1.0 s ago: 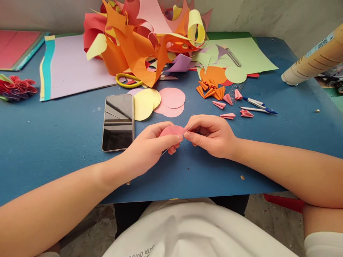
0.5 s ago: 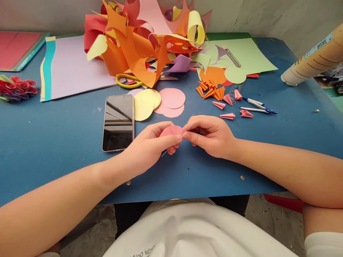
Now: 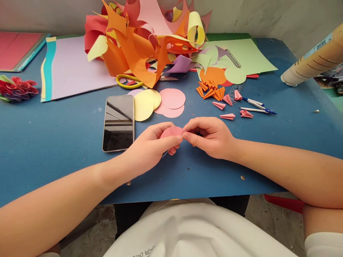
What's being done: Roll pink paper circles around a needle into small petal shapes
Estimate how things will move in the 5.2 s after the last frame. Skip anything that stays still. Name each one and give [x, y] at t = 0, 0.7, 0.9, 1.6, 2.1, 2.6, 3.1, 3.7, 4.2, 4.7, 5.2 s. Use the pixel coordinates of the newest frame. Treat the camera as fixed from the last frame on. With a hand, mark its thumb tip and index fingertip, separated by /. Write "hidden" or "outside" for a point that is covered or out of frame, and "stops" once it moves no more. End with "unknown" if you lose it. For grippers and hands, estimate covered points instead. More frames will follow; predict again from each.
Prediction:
right hand: [182, 137]/[181, 139] [182, 138]/[181, 139] [183, 138]/[182, 139] [183, 138]/[183, 139] [182, 138]/[183, 140] [183, 138]/[183, 139] [183, 138]/[184, 139] [183, 139]/[184, 139] [183, 139]/[185, 139] [183, 139]/[186, 140] [184, 139]/[188, 141]

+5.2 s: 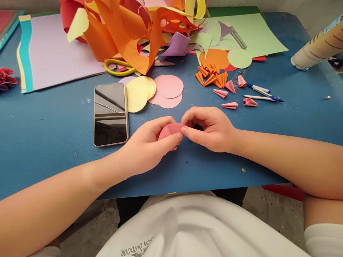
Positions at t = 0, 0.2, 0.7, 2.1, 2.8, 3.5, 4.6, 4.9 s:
thin metal needle: hidden hidden hidden [182, 122] [180, 127] hidden [186, 126] [184, 129]
left hand: [185, 134]/[176, 142] [185, 135]/[177, 143] [189, 138]/[176, 143] [182, 129]/[177, 134] [186, 135]/[179, 137] [186, 138]/[178, 141] [184, 136]/[183, 143] [187, 138]/[182, 144]
right hand: [180, 131]/[185, 134] [181, 131]/[185, 133] [181, 131]/[185, 133] [178, 127]/[177, 128] [178, 130]/[180, 130] [178, 140]/[188, 133] [181, 134]/[185, 134] [179, 140]/[190, 135]

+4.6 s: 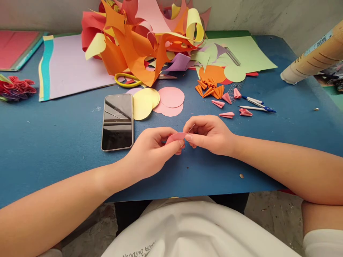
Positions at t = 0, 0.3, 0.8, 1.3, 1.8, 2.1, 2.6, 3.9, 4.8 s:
thin metal needle: [188, 133] [186, 136] [183, 139] [180, 143] [183, 137] [185, 136] [183, 136] [183, 138] [184, 140]
left hand: [186, 142]/[185, 148] [188, 144]/[183, 150] [184, 143]/[179, 151] [184, 141]/[181, 144] [184, 136]/[182, 145] [184, 136]/[183, 146] [189, 139]/[182, 142] [186, 138]/[181, 143] [185, 142]/[177, 156]

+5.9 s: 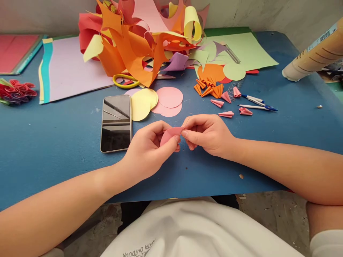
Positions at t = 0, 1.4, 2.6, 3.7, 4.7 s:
left hand: [182, 137]/[177, 142] [184, 140]/[178, 144] [184, 140]/[179, 144] [186, 144]/[180, 141] [190, 143]/[182, 145]
right hand: [180, 136]/[182, 135] [179, 144]/[184, 138] [178, 141]/[182, 138] [179, 137]/[181, 137] [181, 146]/[191, 138]

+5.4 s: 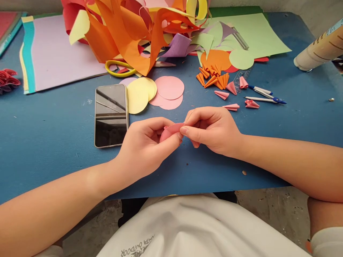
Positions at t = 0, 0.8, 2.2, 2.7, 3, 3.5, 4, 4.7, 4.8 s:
left hand: [182, 133]/[182, 139] [185, 137]/[180, 142] [185, 139]/[180, 144] [189, 140]/[182, 142] [191, 142]/[184, 143] [185, 137]/[182, 141] [187, 136]/[182, 141] [183, 137]/[181, 141] [184, 137]/[182, 141]

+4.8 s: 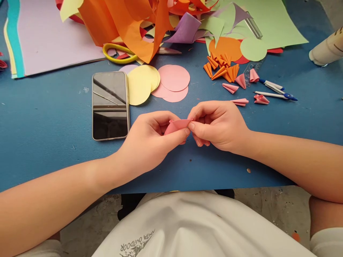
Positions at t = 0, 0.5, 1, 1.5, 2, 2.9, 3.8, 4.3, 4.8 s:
thin metal needle: hidden [194, 118] [192, 117] hidden hidden hidden hidden [188, 129] [186, 134]
left hand: [189, 132]/[186, 136] [187, 128]/[186, 132] [187, 126]/[190, 132] [186, 127]/[184, 131] [189, 133]/[187, 142] [187, 128]/[186, 133] [191, 130]/[185, 121] [192, 134]/[185, 114] [186, 135]/[185, 114]
right hand: [184, 131]/[191, 129] [182, 133]/[194, 127] [185, 129]/[191, 125] [183, 127]/[189, 125] [186, 141]/[201, 133] [185, 124]/[185, 126] [184, 135]/[193, 130] [184, 133]/[187, 130] [180, 137]/[191, 131]

